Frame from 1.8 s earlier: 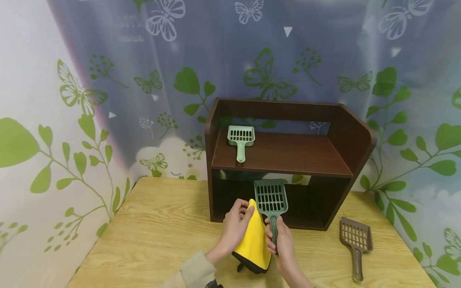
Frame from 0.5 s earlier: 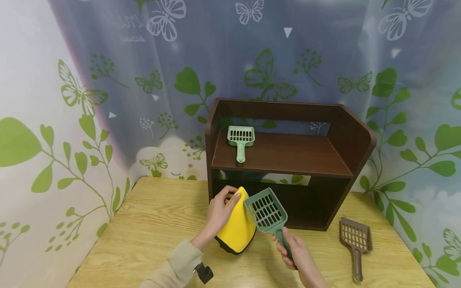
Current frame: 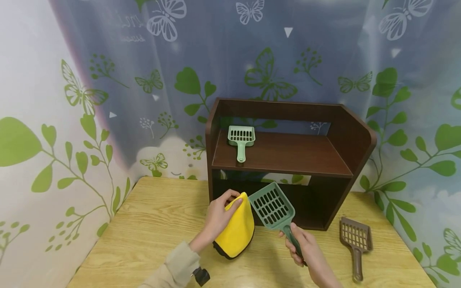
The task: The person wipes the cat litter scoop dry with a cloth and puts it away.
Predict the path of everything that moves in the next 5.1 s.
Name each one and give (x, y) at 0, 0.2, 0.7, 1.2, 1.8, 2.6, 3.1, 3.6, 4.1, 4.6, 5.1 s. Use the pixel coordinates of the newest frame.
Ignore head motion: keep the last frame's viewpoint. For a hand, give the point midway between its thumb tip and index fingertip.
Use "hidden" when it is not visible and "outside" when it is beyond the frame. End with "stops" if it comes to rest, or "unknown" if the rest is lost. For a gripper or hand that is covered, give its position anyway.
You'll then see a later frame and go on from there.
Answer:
yellow cloth with black trim: (236, 227) (236, 229) (234, 233) (232, 234) (230, 234) (229, 236) (229, 236) (230, 235) (230, 236) stops
dark green litter scoop: (276, 212) (278, 210) (290, 178) (288, 148) (279, 139) (273, 141) stops
left hand: (242, 195) (241, 197) (244, 202) (242, 203) (240, 203) (240, 205) stops
right hand: (282, 222) (284, 220) (301, 195) (294, 162) (278, 148) (276, 146) (283, 144) (303, 155) (323, 185) (339, 214) (364, 246)

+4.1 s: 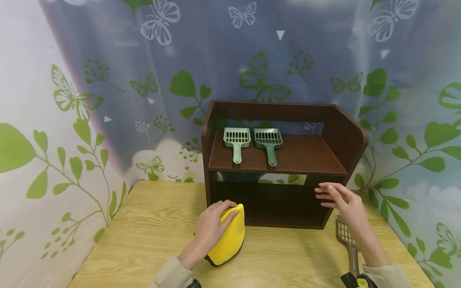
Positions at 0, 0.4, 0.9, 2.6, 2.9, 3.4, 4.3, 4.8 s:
yellow cloth with black trim: (227, 237) (227, 238) (226, 240) (227, 239) (225, 239) (223, 231) (234, 214) (228, 211)
brown litter scoop: (349, 238) (349, 238) (349, 238) (331, 243) (315, 236) (288, 228) (262, 226) (261, 227)
left hand: (238, 207) (239, 208) (238, 209) (238, 209) (237, 208) (235, 202) (264, 216) (254, 208)
right hand: (318, 184) (335, 212) (360, 244) (333, 253) (318, 246) (293, 234) (265, 228) (267, 231)

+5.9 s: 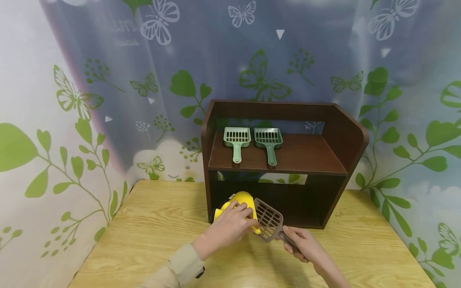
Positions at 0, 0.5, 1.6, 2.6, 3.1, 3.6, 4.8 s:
yellow cloth with black trim: (237, 210) (228, 223) (236, 231) (237, 232) (243, 221) (247, 221) (249, 218)
brown litter scoop: (270, 224) (270, 222) (274, 212) (265, 218) (253, 236) (249, 238) (272, 208)
left hand: (255, 223) (251, 211) (243, 198) (245, 193) (257, 201) (258, 205) (244, 191)
right hand: (278, 228) (280, 230) (285, 223) (276, 227) (270, 237) (268, 237) (276, 217)

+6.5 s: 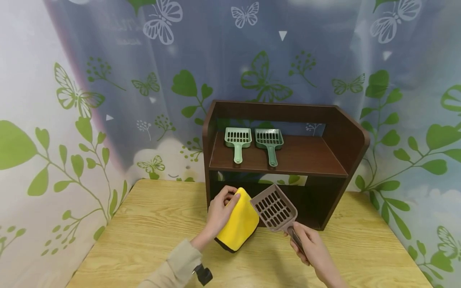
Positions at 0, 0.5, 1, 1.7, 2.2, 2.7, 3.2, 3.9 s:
yellow cloth with black trim: (238, 221) (236, 226) (234, 231) (232, 240) (231, 243) (228, 236) (213, 233) hidden
brown litter scoop: (278, 213) (295, 197) (315, 159) (310, 140) (307, 143) stops
left hand: (239, 190) (240, 195) (240, 200) (237, 209) (234, 211) (228, 205) (209, 201) unknown
right hand: (286, 223) (302, 208) (319, 174) (309, 149) (308, 148) (308, 148) (315, 148) unknown

